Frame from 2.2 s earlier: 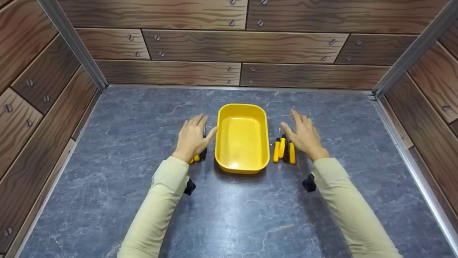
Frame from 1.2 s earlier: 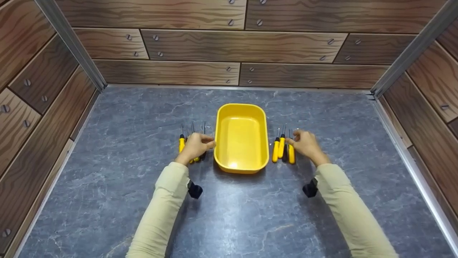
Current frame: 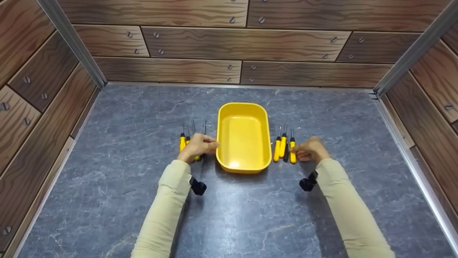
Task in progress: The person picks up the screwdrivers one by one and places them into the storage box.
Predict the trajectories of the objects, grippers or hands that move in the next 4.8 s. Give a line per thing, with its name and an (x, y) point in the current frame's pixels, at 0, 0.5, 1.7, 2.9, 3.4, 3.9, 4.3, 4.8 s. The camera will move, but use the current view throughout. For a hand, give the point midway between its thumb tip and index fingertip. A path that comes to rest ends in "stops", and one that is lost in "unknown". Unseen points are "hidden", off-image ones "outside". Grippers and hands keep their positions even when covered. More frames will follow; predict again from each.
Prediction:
yellow-handled screwdriver: (293, 150) (292, 150) (293, 145) (286, 136) (281, 133) (275, 131) (272, 131) (268, 128)
right hand: (297, 154) (297, 153) (298, 150) (290, 142) (286, 139) (281, 137) (279, 135) (274, 134)

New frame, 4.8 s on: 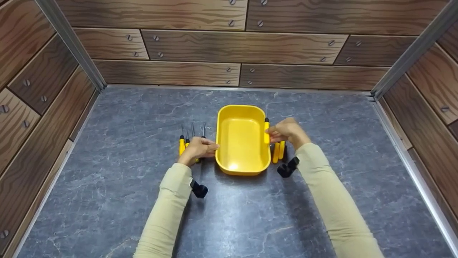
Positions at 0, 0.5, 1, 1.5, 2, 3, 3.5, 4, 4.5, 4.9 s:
yellow plastic storage box: (243, 140) (243, 140) (243, 140) (245, 145) (245, 148) stops
yellow-handled screwdriver: (267, 130) (261, 130) (256, 131) (249, 134) (243, 138) (236, 145) (232, 148) (230, 150) (230, 151) (226, 152)
right hand: (273, 136) (267, 135) (262, 137) (256, 139) (250, 144) (243, 149) (240, 151) (238, 153) (237, 154) (235, 156)

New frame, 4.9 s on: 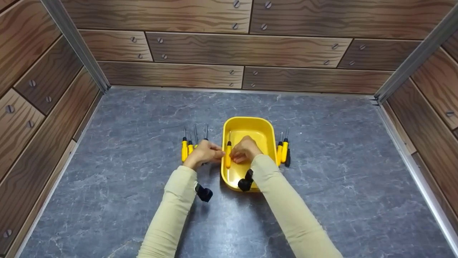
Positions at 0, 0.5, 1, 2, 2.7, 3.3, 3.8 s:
right hand: (238, 158) (238, 156) (241, 151) (251, 148) (261, 145) (274, 144) (285, 147)

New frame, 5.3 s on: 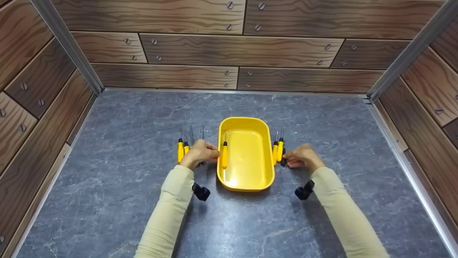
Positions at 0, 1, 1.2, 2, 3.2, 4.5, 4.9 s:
small black screwdriver: (284, 157) (285, 157) (285, 157) (285, 157) (288, 153) (286, 146) (285, 143)
right hand: (290, 161) (291, 160) (290, 160) (290, 160) (293, 158) (292, 151) (289, 150)

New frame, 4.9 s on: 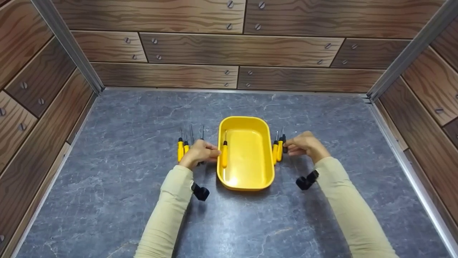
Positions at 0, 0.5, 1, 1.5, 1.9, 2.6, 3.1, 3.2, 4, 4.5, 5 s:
small black screwdriver: (285, 143) (282, 140) (277, 138) (272, 138) (268, 137) (262, 139) (257, 138) (255, 138) (249, 140) (247, 141) (244, 141)
right hand: (289, 149) (286, 147) (282, 145) (278, 144) (273, 143) (268, 144) (263, 145) (262, 145) (256, 146) (253, 147) (251, 147)

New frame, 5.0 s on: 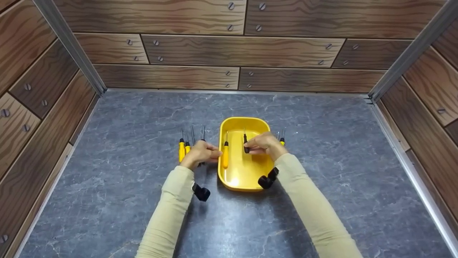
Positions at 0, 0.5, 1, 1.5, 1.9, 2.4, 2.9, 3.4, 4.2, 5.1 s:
small black screwdriver: (245, 142) (241, 142) (237, 143) (235, 145) (234, 147) (232, 149) stops
right hand: (252, 148) (246, 148) (244, 148) (242, 149) (241, 151) (239, 152) (239, 152) (239, 151) (241, 149) (242, 147)

